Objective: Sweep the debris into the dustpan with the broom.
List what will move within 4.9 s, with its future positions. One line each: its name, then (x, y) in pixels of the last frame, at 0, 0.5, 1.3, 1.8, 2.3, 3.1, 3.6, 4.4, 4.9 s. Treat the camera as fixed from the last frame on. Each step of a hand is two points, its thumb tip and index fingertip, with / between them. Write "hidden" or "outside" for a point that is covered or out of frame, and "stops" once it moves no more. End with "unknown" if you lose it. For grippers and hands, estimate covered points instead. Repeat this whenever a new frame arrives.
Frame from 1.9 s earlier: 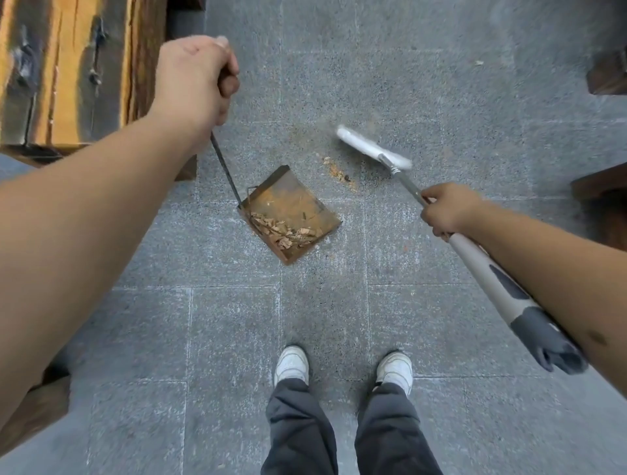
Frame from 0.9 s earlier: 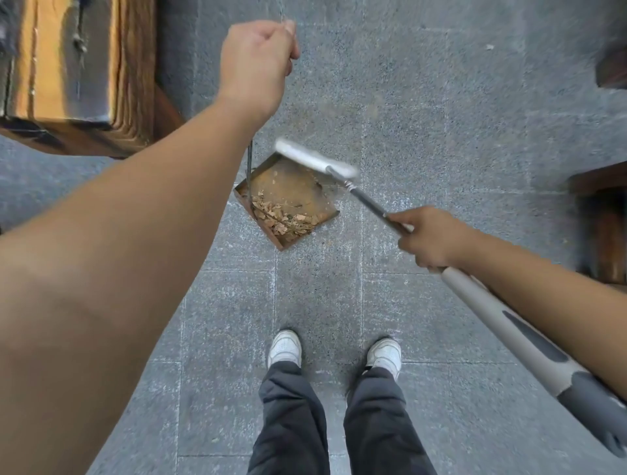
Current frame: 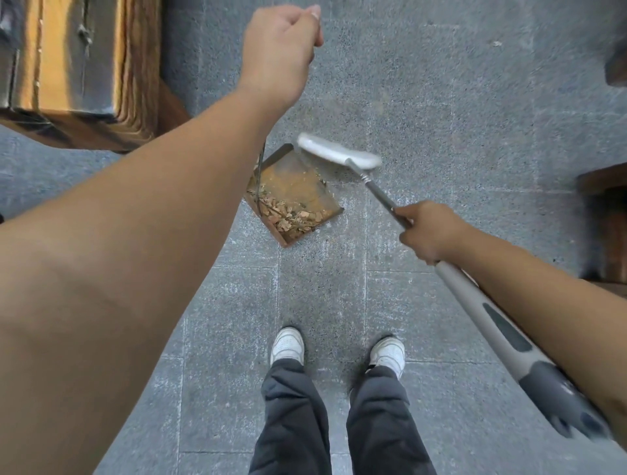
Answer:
white broom with grey handle: (390, 206) (350, 267) (370, 222) (390, 238) (354, 286) (377, 281) (387, 233) (410, 252) (391, 311)
rusty long-handled metal dustpan: (292, 197) (289, 202) (262, 228) (265, 223) (263, 227) (262, 230) (265, 229) (242, 266) (243, 274)
left hand: (313, 15)/(319, 50) (302, 30)/(310, 64) (226, 65)/(236, 97) (260, 61)/(266, 94) (269, 59)/(274, 90) (282, 53)/(283, 84) (282, 55)/(281, 81) (203, 112)/(207, 140) (228, 111)/(233, 139)
right hand: (410, 234)/(397, 225) (369, 294)/(354, 283) (381, 251)/(378, 246) (412, 270)/(394, 252) (380, 317)/(354, 296) (406, 310)/(386, 299) (408, 266)/(397, 249) (430, 284)/(422, 274) (432, 357)/(396, 326)

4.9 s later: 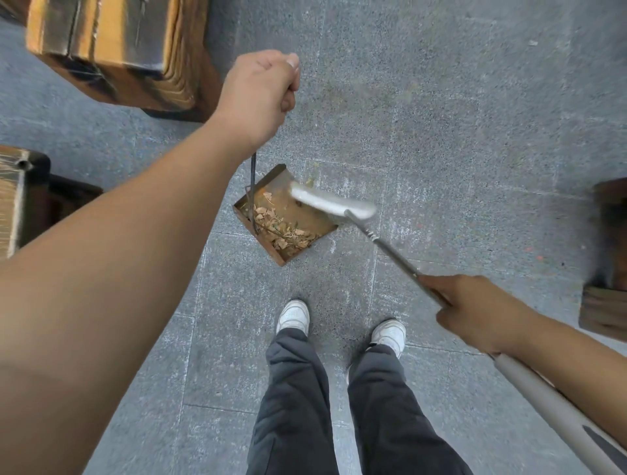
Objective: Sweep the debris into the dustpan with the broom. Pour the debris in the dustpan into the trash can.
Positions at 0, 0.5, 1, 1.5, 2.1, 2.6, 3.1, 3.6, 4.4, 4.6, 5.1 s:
white broom with grey handle: (409, 270) (384, 256) (410, 206) (396, 268) (366, 276) (423, 294) hidden hidden outside outside outside
rusty long-handled metal dustpan: (284, 215) (283, 213) (279, 214) (274, 224) (270, 221) (188, 88) hidden hidden hidden hidden hidden
left hand: (291, 62)/(294, 86) (311, 54)/(310, 81) (262, 58)/(265, 83) (249, 46)/(254, 68) (250, 64)/(256, 83) outside unknown
right hand: (444, 312)/(413, 286) (410, 283)/(391, 270) (429, 235)/(418, 228) (428, 299)/(397, 279) (394, 313)/(374, 292) (498, 381)/(431, 315) unknown

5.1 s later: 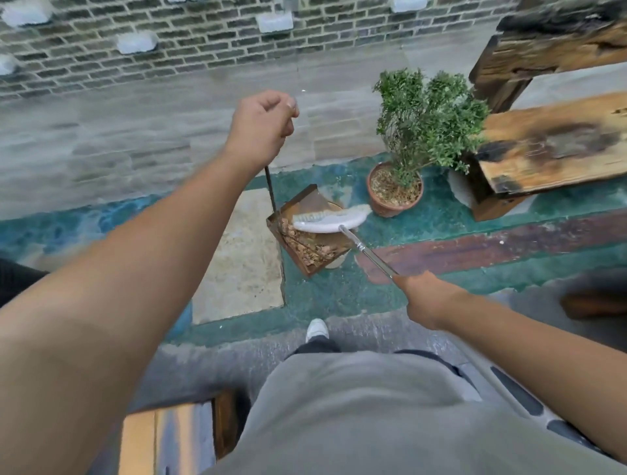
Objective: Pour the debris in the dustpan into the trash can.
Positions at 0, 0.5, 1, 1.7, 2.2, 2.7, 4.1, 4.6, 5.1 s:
white broom with grey handle: (386, 268) (359, 218) (358, 206) (374, 233) (386, 231) (354, 198) (390, 239) (352, 218) (380, 237)
rusty long-handled metal dustpan: (312, 231) (300, 164) (309, 150) (322, 163) (315, 156) (318, 148) (301, 158) (305, 159) (296, 158)
left hand: (286, 107)/(293, 120) (314, 87)/(316, 86) (331, 111)/(323, 103) (339, 133)/(338, 133) (340, 127)/(339, 125) (343, 123)/(344, 122) (326, 132)/(325, 129) (331, 131)/(331, 130) (325, 129)/(325, 128)
right hand: (417, 296)/(393, 278) (380, 238)/(369, 233) (374, 223)/(365, 218) (389, 254)/(383, 246) (399, 257)/(396, 253) (364, 223)/(361, 221) (404, 261)/(400, 257) (366, 241)/(360, 236) (390, 263)/(391, 257)

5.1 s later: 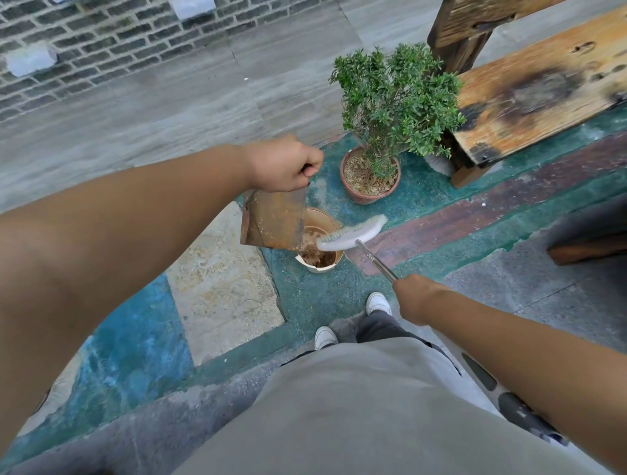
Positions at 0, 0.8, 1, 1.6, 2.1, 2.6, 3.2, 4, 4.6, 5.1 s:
white broom with grey handle: (386, 271) (370, 267) (384, 270) (345, 256) (345, 227) (364, 262) (397, 258) (371, 266) (382, 261) (348, 253)
rusty long-handled metal dustpan: (274, 218) (279, 216) (276, 219) (285, 219) (287, 211) (283, 223) (273, 205) (284, 219) (265, 211) (282, 217)
left hand: (300, 175)/(302, 176) (297, 171)/(298, 171) (294, 169)/(294, 170) (300, 167)/(303, 169) (296, 155)/(299, 154) (293, 153)/(296, 152) (286, 145)/(289, 147) (284, 151)/(286, 150) (261, 141)/(263, 141) (279, 137)/(281, 136)
right hand: (406, 302)/(404, 291) (393, 295)/(386, 288) (406, 295)/(400, 291) (369, 283)/(364, 276) (367, 255)/(359, 250) (396, 285)/(385, 278) (429, 280)/(415, 273) (402, 292)/(392, 282) (411, 286)/(391, 274) (373, 277)/(365, 269)

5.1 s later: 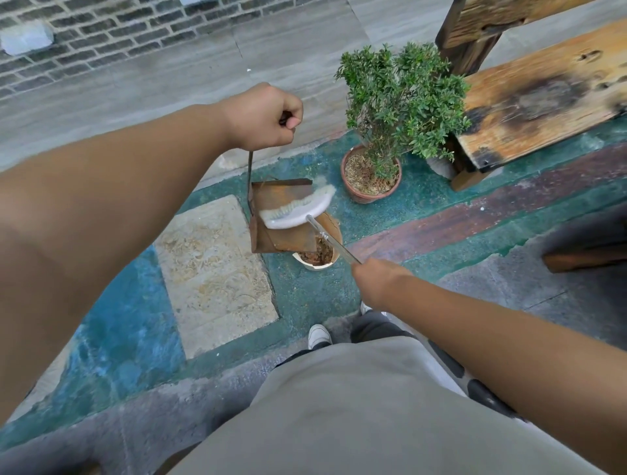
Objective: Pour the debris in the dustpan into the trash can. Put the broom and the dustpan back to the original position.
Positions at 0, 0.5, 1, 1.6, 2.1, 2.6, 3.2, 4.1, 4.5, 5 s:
white broom with grey handle: (348, 256) (392, 275) (412, 275) outside outside outside outside hidden hidden outside
rusty long-handled metal dustpan: (283, 216) (263, 214) (292, 236) (541, 330) outside outside outside hidden outside outside
left hand: (284, 134)/(285, 134) (261, 132)/(261, 131) (297, 129)/(293, 128) outside outside outside unknown
right hand: (372, 281)/(364, 272) (414, 303)/(405, 293) (425, 293)/(412, 281) outside outside outside outside unknown

